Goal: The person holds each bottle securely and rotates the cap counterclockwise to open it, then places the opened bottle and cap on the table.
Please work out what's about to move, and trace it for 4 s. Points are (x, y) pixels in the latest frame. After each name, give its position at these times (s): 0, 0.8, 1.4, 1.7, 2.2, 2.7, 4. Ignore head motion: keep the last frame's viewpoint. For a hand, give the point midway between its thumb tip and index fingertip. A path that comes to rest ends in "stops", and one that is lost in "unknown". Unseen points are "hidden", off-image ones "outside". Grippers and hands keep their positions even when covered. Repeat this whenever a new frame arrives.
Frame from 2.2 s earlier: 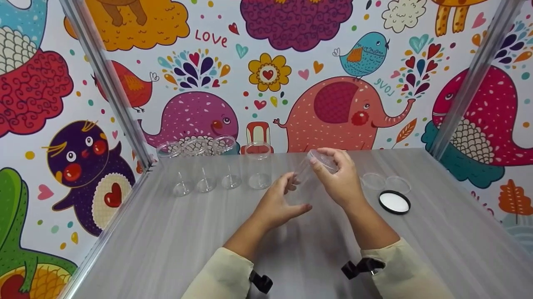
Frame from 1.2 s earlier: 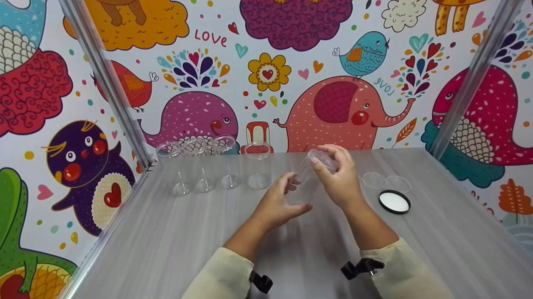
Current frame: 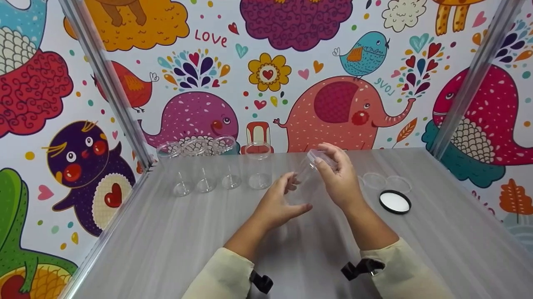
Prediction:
clear plastic bottle: (305, 180) (300, 179) (292, 177) (290, 176) (289, 168) (291, 161) (293, 159)
clear plastic cap: (322, 159) (330, 155) (334, 156) (343, 161) (365, 171) (363, 184) hidden
left hand: (305, 193) (300, 193) (292, 189) (289, 184) (288, 176) (289, 170) unknown
right hand: (317, 157) (325, 152) (334, 152) (343, 157) (361, 169) (360, 184) unknown

